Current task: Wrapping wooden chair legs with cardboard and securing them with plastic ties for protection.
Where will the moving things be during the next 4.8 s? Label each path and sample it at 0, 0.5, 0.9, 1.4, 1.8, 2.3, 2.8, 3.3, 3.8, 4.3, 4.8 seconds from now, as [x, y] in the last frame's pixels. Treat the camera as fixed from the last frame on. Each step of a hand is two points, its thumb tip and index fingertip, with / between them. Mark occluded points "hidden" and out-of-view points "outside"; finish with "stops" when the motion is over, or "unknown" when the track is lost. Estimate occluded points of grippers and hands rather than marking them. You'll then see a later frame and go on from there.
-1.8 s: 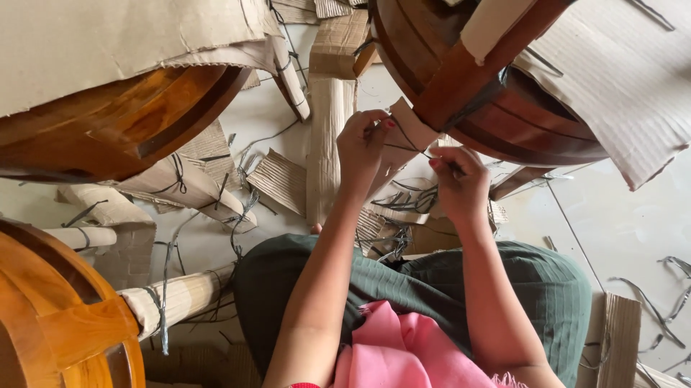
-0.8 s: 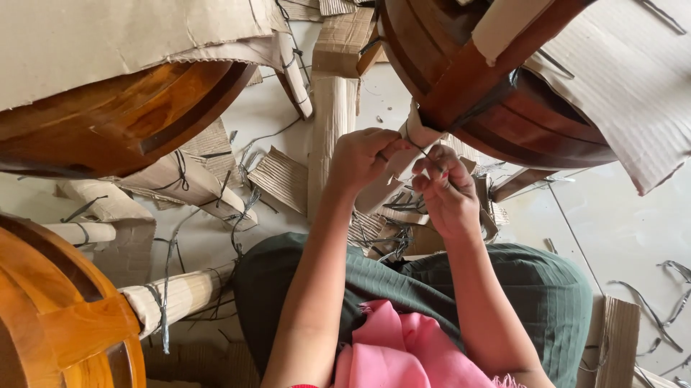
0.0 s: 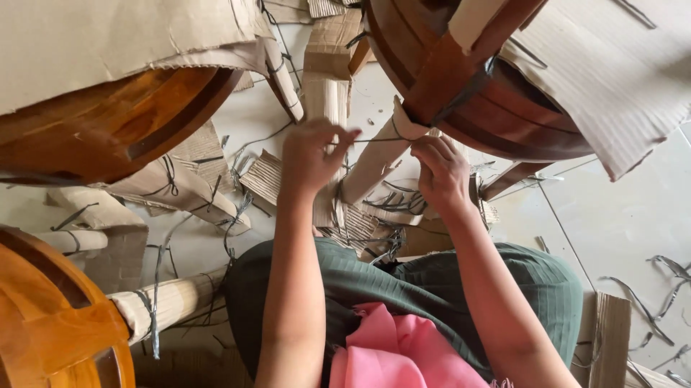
dark plastic tie: [397, 138] [396, 134] [416, 144] [411, 146] [402, 141] [400, 154] [407, 149] [403, 144] [413, 145] [408, 143] [408, 143]
left hand: [360, 137]/[350, 140] [399, 139]/[388, 135] [410, 143]/[412, 141] [407, 143]/[406, 147] [402, 140]/[398, 143] [389, 173]/[411, 134] [401, 151]/[400, 132] [398, 148]/[395, 141] [384, 130]/[383, 139] [362, 249]/[361, 232] [345, 223]/[341, 211]
right hand: [423, 150]/[412, 155] [422, 151]/[411, 154] [437, 158]/[425, 165] [425, 151]/[421, 150] [411, 144]/[415, 143] [410, 145]/[408, 150] [415, 150]/[408, 149] [411, 157]/[411, 146] [437, 159]/[432, 157] [429, 228]/[427, 227] [365, 247]/[368, 234]

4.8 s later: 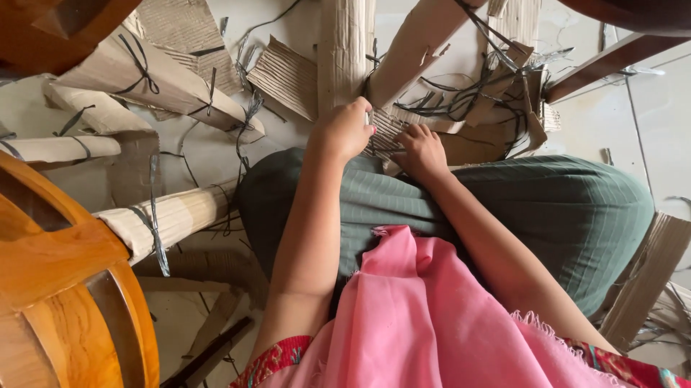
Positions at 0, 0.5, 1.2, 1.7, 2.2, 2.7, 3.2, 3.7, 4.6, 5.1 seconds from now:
dark plastic tie: hidden [424, 113] [430, 120] [440, 113] [437, 114] [503, 102] [491, 60] [417, 33] [399, 69] [408, 70]
left hand: [370, 129]/[366, 114] [401, 126]/[410, 141] [418, 94]/[407, 104] [419, 90]/[409, 94] [428, 96]/[419, 104] [425, 71]/[401, 22] [431, 64]/[408, 29] [403, 41]/[393, 27] [395, 71]/[396, 78] [418, 107]/[441, 91]
right hand: [393, 156]/[397, 142] [454, 119]/[447, 127] [465, 139]/[452, 125] [471, 141]/[472, 136] [459, 127]/[453, 118] [527, 128]/[527, 123] [497, 83]/[497, 79] [438, 55]/[430, 48] [428, 79]/[431, 67] [416, 118]/[408, 108]

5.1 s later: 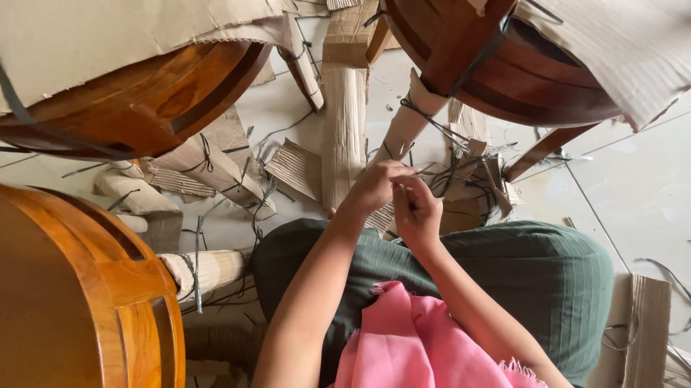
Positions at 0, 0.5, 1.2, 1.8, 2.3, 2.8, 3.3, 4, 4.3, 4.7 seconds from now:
left hand: [401, 183]/[417, 171] [396, 157]/[399, 184] [387, 145]/[381, 146] [357, 143]/[365, 137] [338, 123]/[339, 118] [382, 156]/[381, 153] [404, 155]/[398, 153] [402, 155]/[397, 157] [391, 149]/[390, 152] [386, 158]/[390, 146]
right hand: [400, 188]/[393, 180] [406, 166]/[409, 149] [396, 175]/[392, 176] [409, 178]/[407, 177] [419, 166]/[416, 164] [404, 163]/[404, 165] [412, 172]/[414, 175] [406, 161]/[402, 158] [401, 160]/[401, 161] [393, 158]/[396, 159]

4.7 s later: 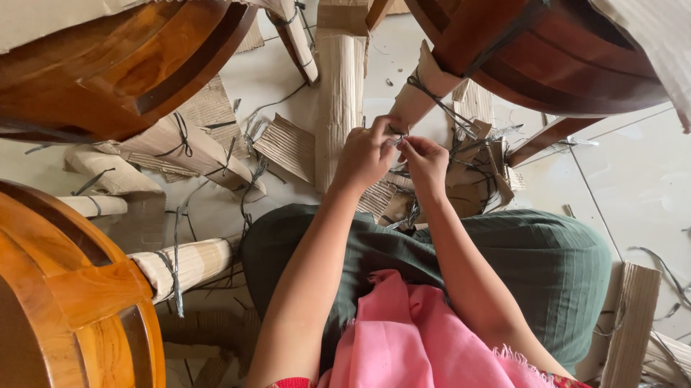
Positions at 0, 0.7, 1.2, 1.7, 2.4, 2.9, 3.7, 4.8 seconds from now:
dark plastic tie: hidden hidden hidden hidden hidden [407, 180] [457, 154] [387, 170]
left hand: [391, 141]/[396, 127] [400, 142]/[387, 115] [393, 137]/[394, 119] [382, 126]/[380, 125] [388, 196]/[385, 185] [403, 179]/[410, 184] [361, 149]/[355, 139] [376, 186]/[376, 195]
right hand: [398, 141]/[401, 141] [407, 137]/[403, 142] [402, 147]/[406, 144] [420, 154]/[420, 150] [416, 182]/[425, 181] [413, 181]/[409, 179] [477, 157]/[474, 150] [395, 173]/[394, 168]

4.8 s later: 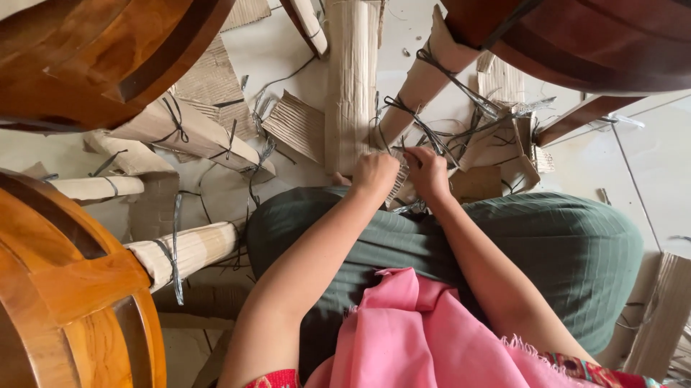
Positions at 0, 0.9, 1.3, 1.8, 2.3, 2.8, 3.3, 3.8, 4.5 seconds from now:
dark plastic tie: [397, 151] [398, 154] [405, 148] [399, 146] [395, 145] [384, 145] [380, 133] [388, 131] [393, 138]
left hand: [386, 167]/[386, 177] [406, 154]/[403, 153] [392, 148]/[402, 150] [384, 149]/[391, 155] [381, 153]/[387, 164] [375, 146]/[383, 142] [360, 113]/[369, 118] [362, 115]/[372, 111] [387, 134]/[387, 137]
right hand: [405, 155]/[405, 149] [407, 157]/[395, 154] [414, 147]/[411, 142] [399, 143]/[397, 142] [401, 145]/[400, 144] [397, 142]/[387, 154] [384, 161]/[385, 163] [395, 146]/[402, 150] [398, 146]/[405, 151]

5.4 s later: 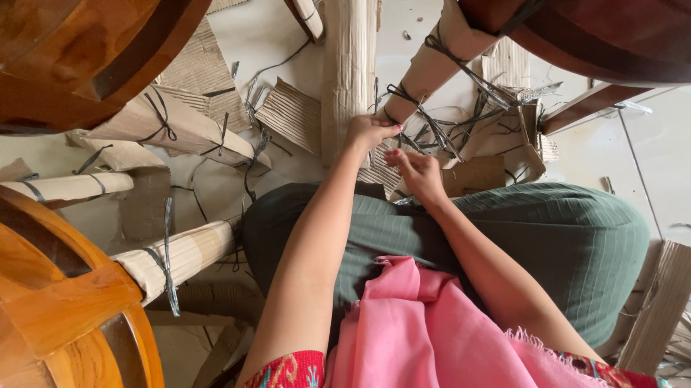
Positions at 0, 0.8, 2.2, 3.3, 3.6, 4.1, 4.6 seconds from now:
long curved corrugated cardboard strip: [350, 70] [350, 70] [350, 70] [350, 70] [350, 70] [349, 69] [373, 82]
left hand: [404, 126]/[393, 124] [394, 127]/[388, 131] [391, 128]/[383, 135] [381, 112]/[383, 111] [378, 114]/[379, 111] [363, 140]/[321, 104] [371, 141]/[352, 131]
right hand: [387, 148]/[383, 160] [392, 134]/[398, 129] [395, 130]/[405, 128] [404, 135]/[407, 134] [413, 151]/[418, 143] [410, 180]/[410, 167] [406, 180]/[407, 171]

